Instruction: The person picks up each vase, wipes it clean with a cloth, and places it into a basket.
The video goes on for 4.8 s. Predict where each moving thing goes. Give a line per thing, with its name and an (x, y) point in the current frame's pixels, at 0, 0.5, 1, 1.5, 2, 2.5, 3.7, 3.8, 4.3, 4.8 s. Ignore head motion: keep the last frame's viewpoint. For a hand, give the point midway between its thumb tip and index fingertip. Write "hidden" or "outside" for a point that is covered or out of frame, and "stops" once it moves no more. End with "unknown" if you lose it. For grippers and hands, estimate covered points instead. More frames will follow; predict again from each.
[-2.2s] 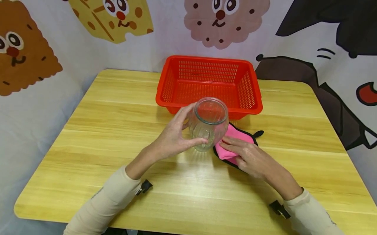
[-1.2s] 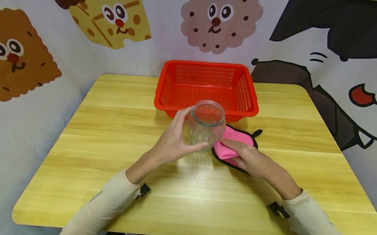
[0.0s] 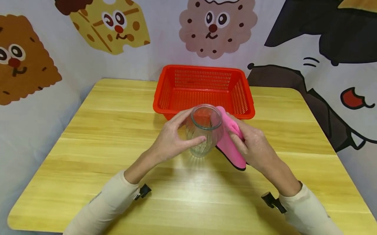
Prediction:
pink cloth with black trim: (232, 138) (229, 138) (227, 140) (227, 145) (226, 149) (225, 153) (227, 156) stops
right hand: (228, 126) (227, 130) (228, 134) (228, 136) (227, 137) (226, 144) (225, 151) (226, 152) (225, 153) (222, 153)

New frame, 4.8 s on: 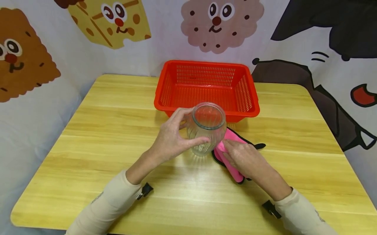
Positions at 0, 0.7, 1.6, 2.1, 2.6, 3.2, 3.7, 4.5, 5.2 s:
pink cloth with black trim: (232, 153) (235, 154) (235, 149) (234, 135) (227, 136) (226, 138) (225, 137) (227, 148) (228, 150)
right hand: (225, 152) (224, 148) (241, 141) (239, 124) (227, 130) (228, 132) (228, 132) (229, 140) (227, 142)

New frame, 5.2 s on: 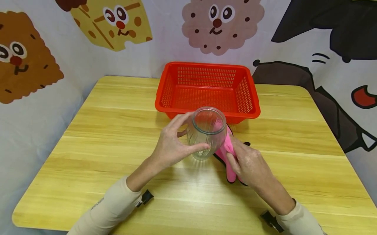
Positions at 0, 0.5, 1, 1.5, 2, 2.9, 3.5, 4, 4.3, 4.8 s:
pink cloth with black trim: (229, 152) (230, 153) (231, 151) (234, 151) (238, 146) (233, 152) (237, 145) (229, 137) (226, 136) (227, 140)
right hand: (228, 145) (227, 145) (226, 148) (225, 150) (223, 155) (234, 145) (243, 131) (228, 137) (231, 139) (233, 142)

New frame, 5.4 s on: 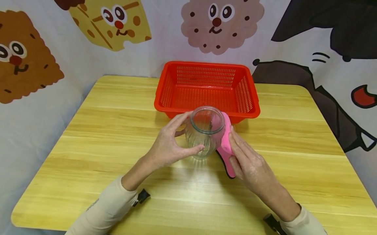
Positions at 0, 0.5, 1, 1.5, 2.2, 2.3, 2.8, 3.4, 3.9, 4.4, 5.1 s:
pink cloth with black trim: (226, 142) (227, 149) (229, 152) (232, 152) (234, 150) (235, 150) (237, 148) (235, 153) (236, 142) (227, 138) (227, 142)
right hand: (232, 144) (231, 146) (229, 151) (228, 152) (224, 155) (225, 156) (221, 158) (233, 148) (246, 135) (232, 141) (234, 143)

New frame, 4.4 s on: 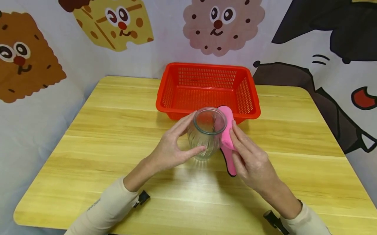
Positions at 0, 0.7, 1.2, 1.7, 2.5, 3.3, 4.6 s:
pink cloth with black trim: (228, 138) (228, 141) (228, 144) (229, 152) (231, 151) (235, 151) (237, 146)
right hand: (233, 140) (235, 143) (235, 147) (232, 152) (230, 154) (228, 157) (221, 159)

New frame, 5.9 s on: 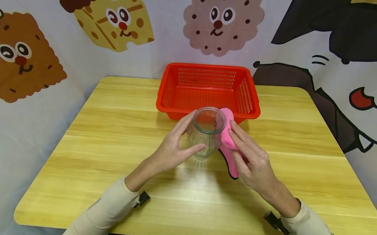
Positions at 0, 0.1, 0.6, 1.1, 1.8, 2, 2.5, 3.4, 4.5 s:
pink cloth with black trim: (229, 139) (227, 138) (227, 138) (226, 141) (227, 143) (227, 143) (228, 149) (229, 150) (233, 151)
right hand: (233, 140) (232, 140) (232, 141) (233, 143) (233, 147) (233, 147) (231, 151) (229, 152) (225, 154)

